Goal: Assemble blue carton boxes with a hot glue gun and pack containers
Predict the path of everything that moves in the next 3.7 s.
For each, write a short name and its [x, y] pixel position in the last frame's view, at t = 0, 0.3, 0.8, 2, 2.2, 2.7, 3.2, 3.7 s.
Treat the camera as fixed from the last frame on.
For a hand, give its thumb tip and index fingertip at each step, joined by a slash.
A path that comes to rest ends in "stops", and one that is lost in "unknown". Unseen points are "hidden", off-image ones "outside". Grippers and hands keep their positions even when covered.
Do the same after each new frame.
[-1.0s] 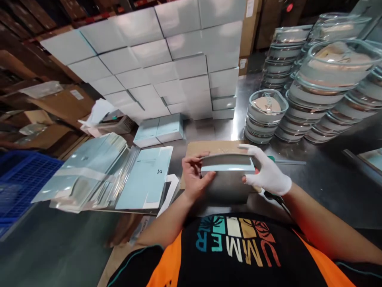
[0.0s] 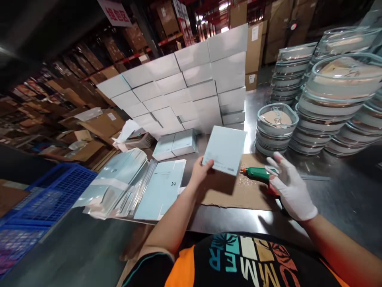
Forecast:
light blue carton box: [225, 150] [206, 142] [201, 141] [220, 140] [222, 140] [216, 140] [211, 139] [200, 139]
left hand: [213, 157]/[210, 157] [213, 154]/[203, 140] [201, 151]/[202, 143] [215, 150]/[218, 143] [218, 147]/[221, 140] [214, 149]/[214, 142] [209, 149]/[211, 142] [198, 148]/[198, 139]
right hand: [268, 172]/[271, 155] [257, 185]/[253, 177] [253, 186]/[251, 184] [248, 196]/[244, 194] [249, 199]/[243, 199] stops

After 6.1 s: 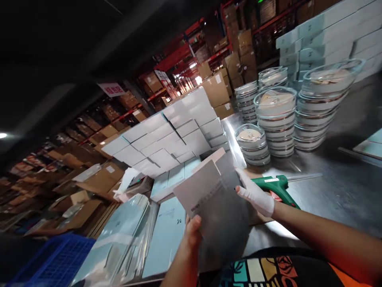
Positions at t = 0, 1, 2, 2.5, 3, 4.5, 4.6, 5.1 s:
light blue carton box: [214, 209] hidden [224, 187] [228, 200] [234, 198] [222, 185] [225, 188] [236, 204]
green hot glue gun: [276, 186] [270, 186] [269, 185] [268, 184] [252, 197] stops
glass container with clear lid: [249, 136] [249, 136] [249, 136] [249, 136] [249, 136] [249, 166] [248, 170] [246, 183]
right hand: [233, 189]/[222, 166] [261, 183]/[263, 174] unknown

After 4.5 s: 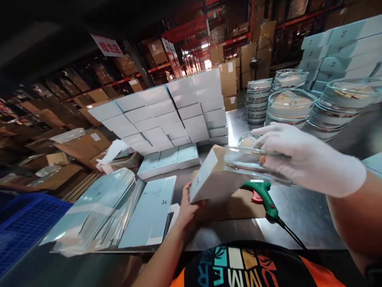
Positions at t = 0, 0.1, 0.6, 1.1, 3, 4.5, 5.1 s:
light blue carton box: [218, 177] [221, 180] [229, 197] [225, 190] [214, 189] [210, 196] [222, 158]
green hot glue gun: [263, 194] [263, 194] [263, 194] [263, 194] [250, 174] [249, 183] [249, 183]
glass container with clear lid: [257, 163] [254, 167] [246, 180] [223, 188] hidden hidden hidden
left hand: [206, 201]/[193, 183] [210, 204]/[197, 186] [219, 215]/[207, 191] [215, 211]/[204, 187] [213, 193]/[205, 183] [205, 199]/[209, 191] [218, 172]/[226, 164]
right hand: [257, 153]/[261, 161] [259, 157]/[259, 166] [240, 165]/[242, 171] [241, 205]/[241, 176] [244, 184]/[246, 186] [226, 195]/[218, 186] [233, 164]/[234, 157]

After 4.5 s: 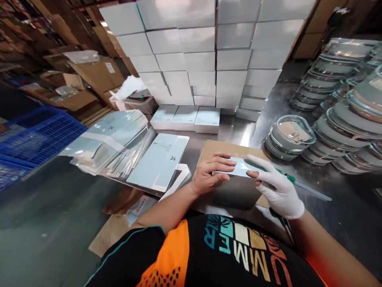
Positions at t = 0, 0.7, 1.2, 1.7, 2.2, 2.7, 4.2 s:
light blue carton box: [236, 177] [265, 136] [246, 100] [273, 116] [272, 116] [248, 108] [238, 114]
light blue carton box: [159, 160] [159, 160] [159, 160] [159, 160] [159, 160] [159, 160] [168, 159]
left hand: [230, 179]/[235, 171] [242, 152]/[255, 147] [235, 121]/[240, 109] [261, 132]/[267, 121] [259, 132]/[263, 122] [240, 124]/[243, 114] [163, 158]/[149, 146]
right hand: [252, 182]/[248, 169] [270, 151]/[269, 143] [312, 180]/[304, 172] [299, 183]/[298, 176] [296, 184]/[295, 180] [296, 183]/[295, 179] unknown

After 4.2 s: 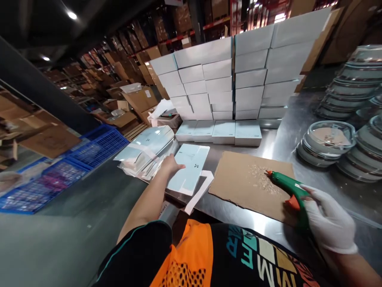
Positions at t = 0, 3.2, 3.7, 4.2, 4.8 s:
light blue carton box: [189, 167] [281, 186] [278, 189] [277, 193] [276, 197]
green hot glue gun: hidden hidden [369, 186] [354, 211] [354, 211]
left hand: [184, 167]/[174, 156] [261, 178]/[252, 162] [250, 169]/[240, 156] unknown

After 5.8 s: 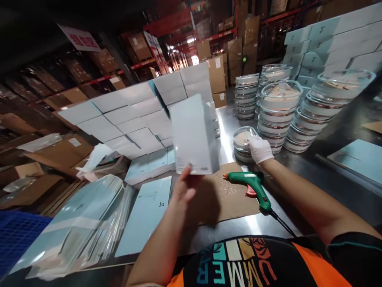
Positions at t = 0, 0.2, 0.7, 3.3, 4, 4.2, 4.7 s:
light blue carton box: [195, 136] [239, 127] hidden [209, 189] [209, 194] [209, 196] [203, 202]
green hot glue gun: [252, 185] [252, 185] [252, 185] hidden [247, 194] [250, 182] [250, 182]
glass container with clear lid: [244, 138] [253, 134] [293, 115] hidden hidden hidden hidden
left hand: [190, 162]/[191, 163] [224, 150]/[229, 151] unknown
right hand: [248, 143]/[247, 144] [257, 145]/[255, 147] [318, 116]/[322, 112] unknown

